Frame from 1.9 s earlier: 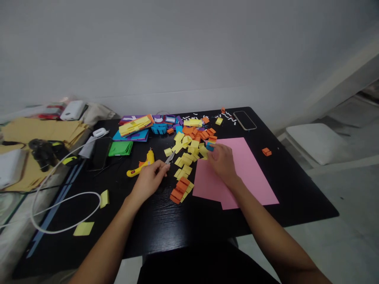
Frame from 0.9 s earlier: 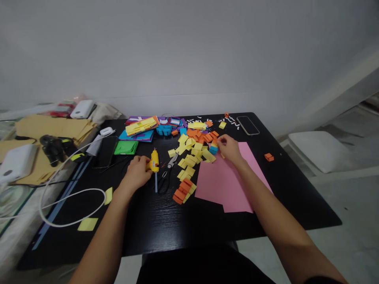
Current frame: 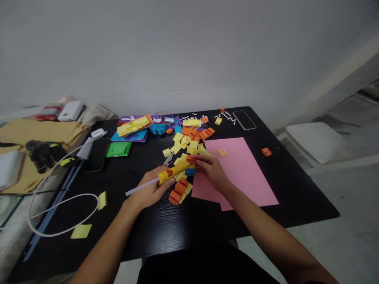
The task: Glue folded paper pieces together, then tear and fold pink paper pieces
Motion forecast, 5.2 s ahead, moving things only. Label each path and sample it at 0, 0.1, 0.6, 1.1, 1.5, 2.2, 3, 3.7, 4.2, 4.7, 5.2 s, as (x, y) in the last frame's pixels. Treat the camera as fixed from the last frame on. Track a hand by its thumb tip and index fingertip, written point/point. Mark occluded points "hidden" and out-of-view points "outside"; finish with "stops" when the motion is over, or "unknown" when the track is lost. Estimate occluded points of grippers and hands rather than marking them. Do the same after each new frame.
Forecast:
yellow hot glue gun: (173, 171) (174, 172) (175, 171) (171, 169) (171, 169) (146, 160) (146, 159) (169, 173) (172, 172) (168, 171) (164, 169)
left hand: (173, 177)/(170, 182) (174, 178)/(171, 183) (174, 178)/(172, 182) (171, 174)/(167, 180) (171, 174)/(166, 180) (142, 168)/(141, 160) (148, 166)/(144, 159) (169, 178)/(168, 177) (173, 178)/(166, 182) (169, 176)/(162, 181) (165, 174)/(162, 174)
right hand: (194, 161)/(191, 156) (194, 161)/(190, 156) (194, 161)/(190, 157) (196, 159)/(192, 156) (197, 158)/(193, 155) (192, 165)/(196, 159) (189, 168)/(193, 161) (190, 169)/(193, 169) (189, 169)/(192, 170) (191, 168)/(195, 168) (192, 166)/(197, 166)

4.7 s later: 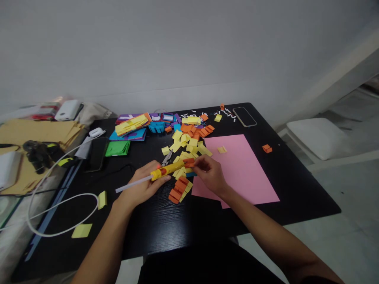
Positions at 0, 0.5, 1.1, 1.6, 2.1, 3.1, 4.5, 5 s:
yellow hot glue gun: (167, 170) (164, 167) (147, 159) stops
orange and blue folded paper strip: (190, 167) (191, 167) (187, 171) (182, 177) (183, 178) (180, 176) (192, 166) (187, 173)
left hand: (169, 174)/(162, 180) (164, 173)/(162, 172) (153, 162)/(153, 158) (183, 172)/(181, 175) (184, 172)/(183, 176) (180, 168)/(178, 173) (174, 164)/(172, 166) (176, 167)/(175, 167)
right hand: (191, 166)/(195, 166) (192, 165)/(197, 164) (188, 171)/(191, 163) (183, 175)/(186, 170) (184, 172)/(186, 171) (183, 175)/(183, 174) (193, 162)/(194, 165) (188, 167)/(191, 172)

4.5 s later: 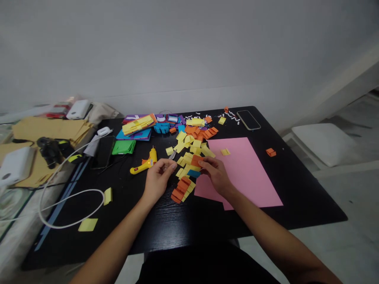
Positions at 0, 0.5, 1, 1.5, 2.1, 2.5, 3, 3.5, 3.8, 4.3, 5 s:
yellow hot glue gun: (152, 159) (152, 159) (152, 159) (152, 159) (152, 159) (152, 159) (152, 159) (152, 160) (152, 159) (150, 149) (164, 162)
orange and blue folded paper strip: (195, 166) (190, 173) (189, 172) (190, 171) (187, 173) (184, 176) (173, 174) stops
orange folded paper strip: (210, 133) (210, 133) (210, 133) (210, 133) (210, 133) (210, 133) (210, 133) (212, 133) (222, 123) (199, 157) (197, 165)
left hand: (178, 164)/(176, 166) (179, 167)/(179, 167) (179, 169)/(176, 172) (178, 168)/(174, 173) (183, 169)/(182, 165) (185, 171)/(184, 177) (175, 167)/(173, 171) (147, 161)/(146, 154) (146, 166)/(147, 159) (150, 159)/(150, 152) (168, 166)/(170, 168)
right hand: (197, 162)/(197, 166) (192, 167)/(194, 172) (192, 168)/(193, 171) (193, 166)/(194, 169) (191, 168)/(192, 172) (187, 173)/(189, 178) (213, 139)/(208, 130) (214, 135)/(214, 126) (225, 123)/(223, 124) (202, 160)/(200, 154) (197, 166)/(198, 158)

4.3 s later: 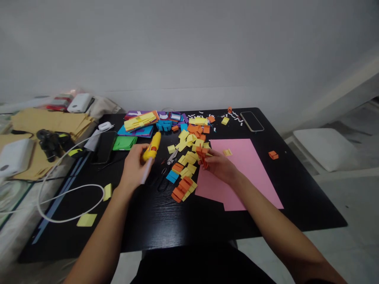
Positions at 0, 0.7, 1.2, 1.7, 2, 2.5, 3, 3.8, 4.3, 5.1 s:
yellow hot glue gun: (153, 147) (167, 160) (173, 164) (174, 166) (173, 165) (169, 164) (150, 156) stops
orange folded paper strip: (203, 157) (201, 165) (200, 167) (200, 167) (201, 165) (202, 164) (201, 167) (196, 176) (195, 177) (197, 169)
left hand: (152, 157)/(152, 150) (171, 165)/(172, 166) (175, 169)/(176, 171) (176, 170)/(175, 173) (175, 171)/(176, 171) (172, 168)/(167, 173) (143, 165)/(145, 156) (190, 171)/(187, 174) (189, 171)/(186, 176) (143, 166)/(141, 157)
right hand: (205, 160)/(203, 154) (199, 166)/(200, 157) (196, 167)/(197, 162) (196, 167)/(197, 163) (198, 164)/(200, 161) (200, 162)/(202, 159) (198, 167)/(199, 158) (193, 172)/(194, 171) (193, 171)/(194, 169) (199, 168)/(199, 163)

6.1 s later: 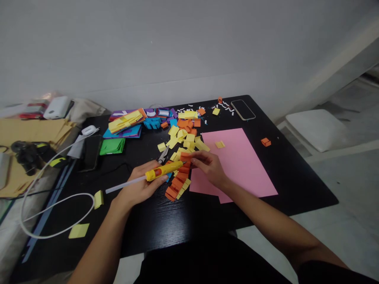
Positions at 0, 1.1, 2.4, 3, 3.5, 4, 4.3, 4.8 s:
yellow hot glue gun: (163, 170) (161, 167) (138, 158) (138, 158) (138, 158) (138, 158) (140, 158) (142, 150)
orange folded paper strip: (185, 164) (185, 165) (182, 171) (182, 171) (179, 165) (181, 161) (181, 161) (184, 158)
left hand: (167, 174)/(161, 179) (164, 171)/(156, 178) (181, 168)/(180, 172) (181, 167)/(178, 173) (172, 160)/(171, 161) (144, 153)/(147, 155) (134, 165)/(131, 156) (143, 160)/(143, 154)
right hand: (190, 159)/(189, 157) (191, 159)/(189, 158) (183, 169)/(192, 164) (184, 167)/(192, 166) (181, 173)/(186, 167) (184, 170)/(190, 157) (186, 167)/(190, 162) (186, 165)/(192, 163)

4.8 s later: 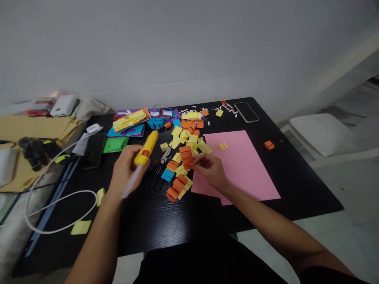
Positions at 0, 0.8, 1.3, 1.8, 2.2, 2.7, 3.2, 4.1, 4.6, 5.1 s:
yellow hot glue gun: (146, 149) (168, 168) (165, 167) (163, 166) (140, 156) (137, 154) (137, 154) (137, 154) (159, 159) (173, 166)
orange folded paper strip: (187, 158) (184, 159) (186, 158) (188, 156) (188, 156) (188, 161) (184, 164) (190, 158) (193, 153) (193, 153)
left hand: (147, 159)/(146, 153) (169, 173)/(161, 178) (166, 172)/(159, 178) (165, 172)/(158, 177) (137, 164)/(135, 156) (161, 160)/(163, 160) (183, 169)/(179, 174) (132, 161)/(127, 154) (159, 166)/(159, 162) (172, 172)/(172, 172)
right hand: (189, 166)/(195, 164) (188, 167)/(193, 165) (189, 166)/(195, 163) (190, 164)/(196, 161) (190, 164)/(195, 152) (188, 166)/(190, 162) (184, 171)/(188, 165) (192, 161)/(192, 159) (195, 155)/(193, 154) (194, 155)/(193, 154)

